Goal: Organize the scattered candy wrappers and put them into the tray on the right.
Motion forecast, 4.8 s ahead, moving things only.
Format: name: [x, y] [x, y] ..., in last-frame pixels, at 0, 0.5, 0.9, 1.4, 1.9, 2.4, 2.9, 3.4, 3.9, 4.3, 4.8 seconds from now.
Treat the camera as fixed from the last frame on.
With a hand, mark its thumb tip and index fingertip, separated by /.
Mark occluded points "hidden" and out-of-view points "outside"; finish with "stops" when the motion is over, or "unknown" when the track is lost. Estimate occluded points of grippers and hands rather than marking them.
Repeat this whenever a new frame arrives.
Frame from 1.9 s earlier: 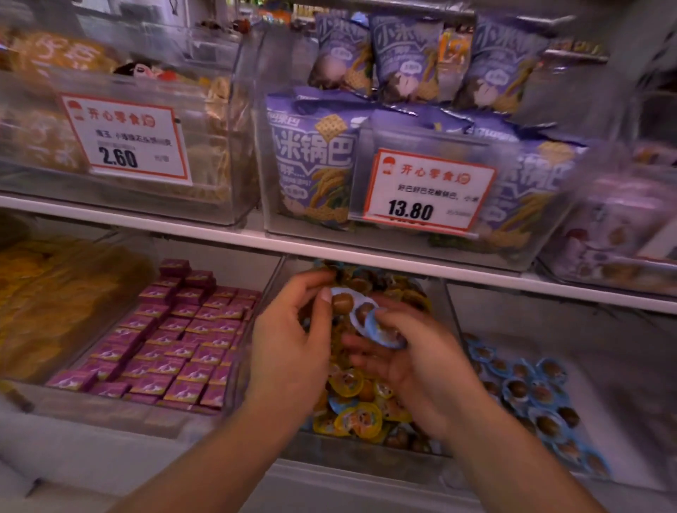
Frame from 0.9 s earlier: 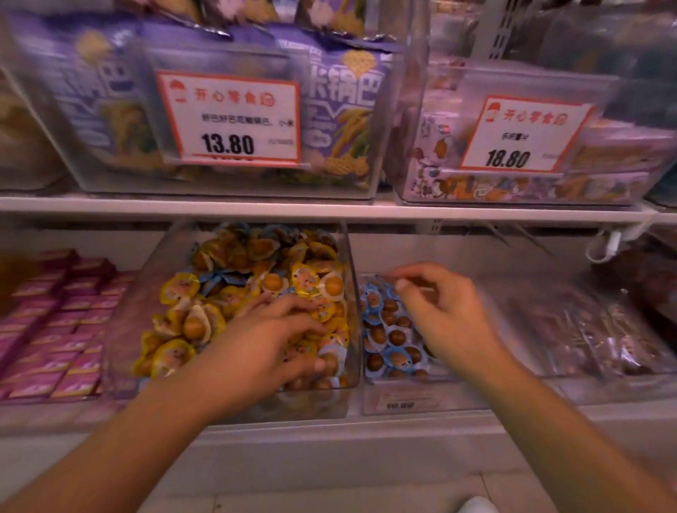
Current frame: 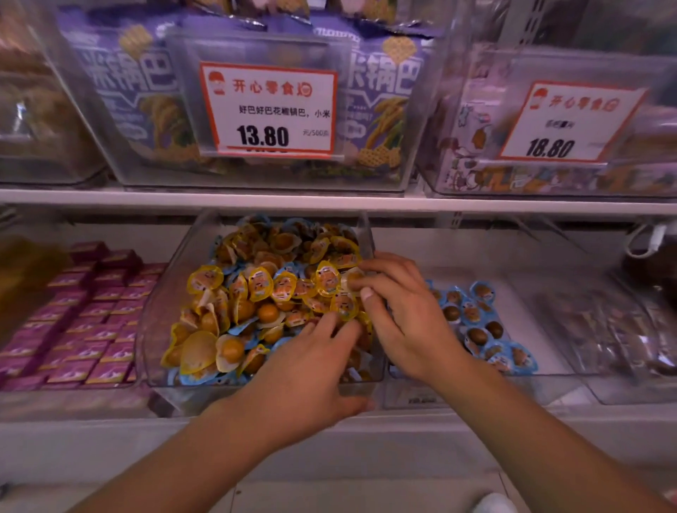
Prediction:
bunch of blue egg-shaped candies: hidden [342, 363] [323, 366] [281, 274] [415, 313] hidden hidden hidden hidden hidden hidden
bunch of blue egg-shaped candies: hidden hidden hidden hidden hidden hidden [268, 360] [276, 361] [259, 288] [311, 276] [436, 287]
left hand: [378, 404]/[362, 347] [365, 400]/[350, 359] [352, 390]/[340, 364] [318, 260]/[308, 268] [395, 334]/[383, 256] [278, 307]/[289, 305] [249, 340]/[255, 315] [265, 363]/[266, 340] [254, 300]/[245, 304] [306, 282]/[305, 286] [328, 277]/[336, 271]
right hand: [366, 287]/[353, 283] [367, 287]/[356, 285] [364, 287]/[353, 288] [351, 284]/[344, 256] [395, 281]/[382, 274] [451, 251]/[439, 250] [277, 366]/[267, 333] [282, 377]/[265, 345] [290, 291]/[288, 286] [329, 243]/[282, 267] [427, 284]/[427, 286]

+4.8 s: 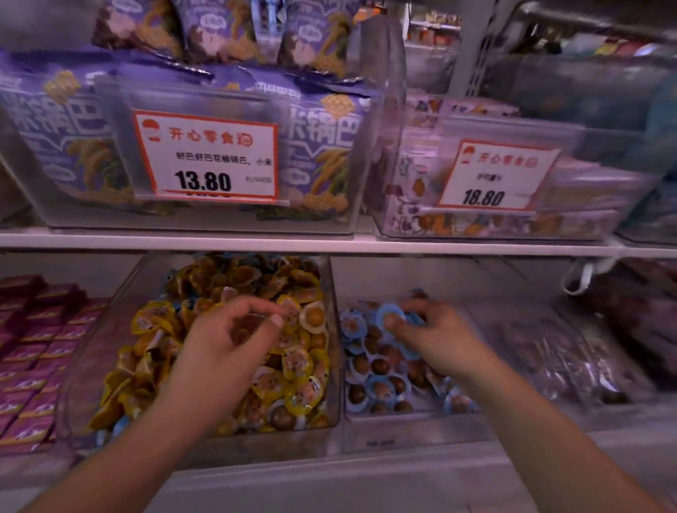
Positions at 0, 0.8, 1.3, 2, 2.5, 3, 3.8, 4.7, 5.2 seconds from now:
bunch of blue egg-shaped candies: hidden hidden hidden [192, 422] [202, 410] [213, 399] [261, 345] [400, 326] hidden
left hand: [282, 317]/[289, 311] [147, 389]/[160, 382] [167, 383]/[149, 378] [99, 408]/[135, 403] [129, 458]/[126, 417] [146, 361]/[144, 361] [207, 311]/[206, 316] [213, 379]/[211, 375] [192, 402]/[186, 374]
right hand: [385, 319]/[386, 321] [196, 397]/[163, 397] [213, 387]/[240, 402] [160, 466]/[171, 425] [125, 476]/[142, 426] [199, 388]/[209, 398] [247, 324]/[231, 328] [410, 287]/[402, 318] [207, 388]/[188, 363]

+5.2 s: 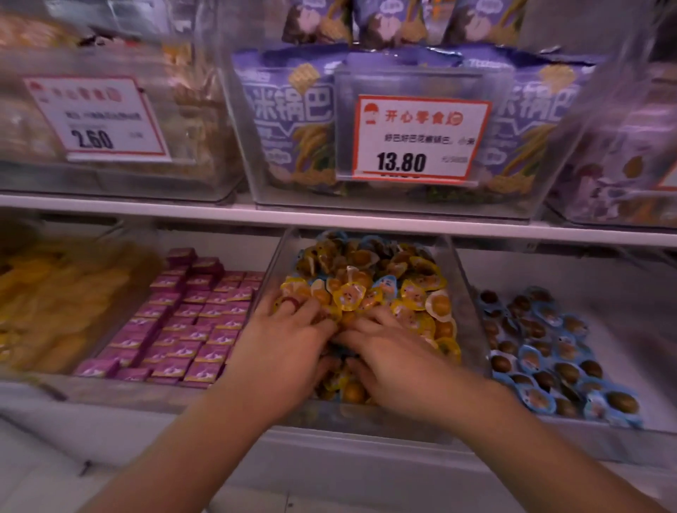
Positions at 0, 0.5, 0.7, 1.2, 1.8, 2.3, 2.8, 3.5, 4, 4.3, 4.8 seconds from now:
bunch of blue egg-shaped candies: hidden hidden [347, 319] [324, 319] [327, 302] [502, 330] hidden hidden hidden hidden hidden
blue egg-shaped candy: hidden hidden hidden hidden [404, 284] [507, 306] hidden hidden hidden hidden hidden
left hand: [331, 370]/[322, 344] [338, 333]/[325, 330] [330, 296]/[329, 313] [337, 293]/[341, 295] [326, 287]/[332, 272] [513, 372]/[490, 284] [401, 337]/[391, 311] [357, 352]/[334, 369] [356, 320]/[342, 295] [344, 324]/[348, 322] [346, 305]/[346, 277]
right hand: [345, 359]/[325, 334] [356, 354]/[358, 345] [365, 322]/[370, 332] [388, 281]/[386, 251] [397, 279]/[391, 278] [489, 302]/[465, 289] [536, 278]/[524, 278] [396, 304]/[392, 265] [382, 297]/[376, 281] [348, 309]/[347, 271] [378, 275]/[381, 275]

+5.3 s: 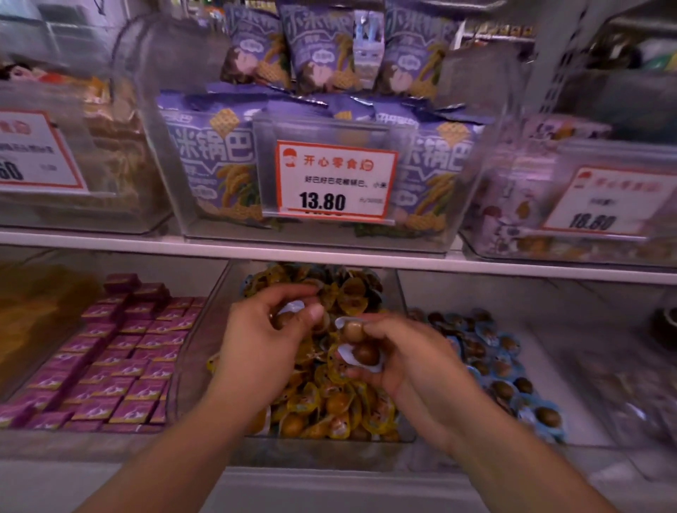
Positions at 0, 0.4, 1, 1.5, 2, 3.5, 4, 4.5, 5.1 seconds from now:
bunch of blue egg-shaped candies: [358, 343] [398, 345] [471, 329] hidden hidden hidden hidden hidden hidden
bunch of blue egg-shaped candies: hidden hidden hidden hidden hidden [329, 302] [463, 331] hidden hidden
left hand: [316, 305]/[315, 289] [436, 365]/[400, 272] [383, 338]/[389, 321] [255, 328]/[261, 308] [204, 347]/[219, 308] [286, 330]/[278, 281] [393, 347]/[407, 330] [374, 359]/[368, 331] [322, 277]/[299, 259]
right hand: [363, 323]/[339, 325] [394, 328]/[382, 323] [456, 309]/[456, 304] [443, 290]/[424, 285] [259, 307]/[264, 272] [327, 293]/[317, 283] [445, 308]/[441, 298] [495, 304]/[484, 301] [381, 345]/[375, 324]

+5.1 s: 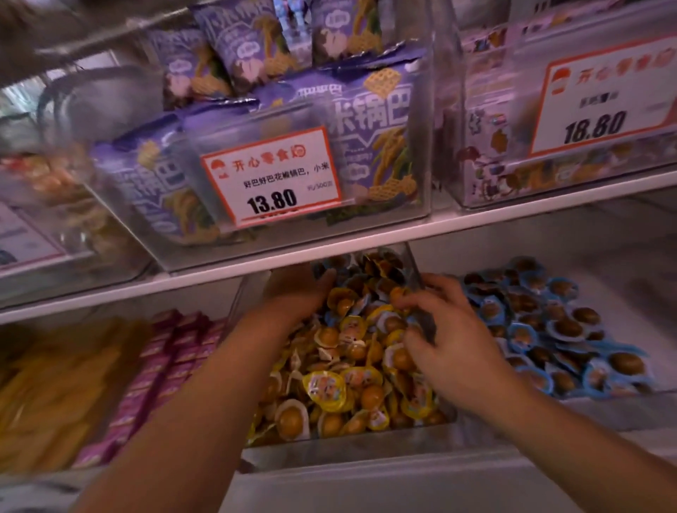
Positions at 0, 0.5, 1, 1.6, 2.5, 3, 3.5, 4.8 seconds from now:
bunch of blue egg-shaped candies: hidden [358, 265] [323, 306] [294, 315] [471, 298] hidden hidden hidden
left hand: [334, 270]/[310, 257] [376, 264]/[361, 261] [320, 271]/[326, 272] [294, 306]/[310, 302] [363, 347]/[367, 306] [357, 350]/[356, 346] [291, 316]/[295, 317] [326, 316]/[335, 295]
right hand: [400, 327]/[391, 307] [399, 324]/[391, 307] [396, 322]/[390, 302] [329, 320]/[325, 300] [458, 266]/[426, 270] [527, 241]/[503, 257] [360, 329]/[342, 286] [469, 261]/[458, 258]

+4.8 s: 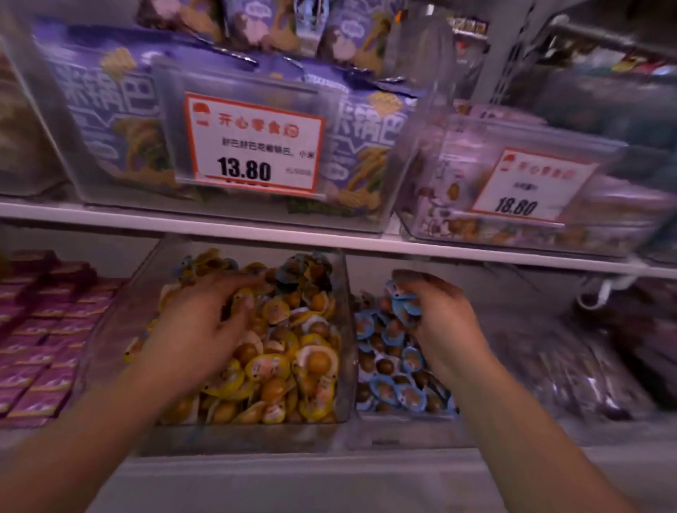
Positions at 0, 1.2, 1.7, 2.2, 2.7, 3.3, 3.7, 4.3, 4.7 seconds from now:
bunch of blue egg-shaped candies: hidden [207, 289] [275, 317] [430, 311] hidden hidden hidden hidden hidden
left hand: [252, 300]/[264, 283] [194, 275]/[199, 264] [264, 300]/[267, 282] [311, 330]/[315, 308] [280, 339]/[269, 329] [272, 317]/[271, 278] [262, 317]/[266, 301] [232, 283]/[234, 258] [265, 318]/[263, 296]
right hand: [395, 284]/[387, 278] [279, 284]/[278, 280] [266, 290]/[237, 292] [418, 285]/[413, 281] [344, 299]/[345, 285] [337, 321]/[321, 295] [332, 321]/[321, 295] [324, 322]/[320, 297] [324, 324]/[321, 298]

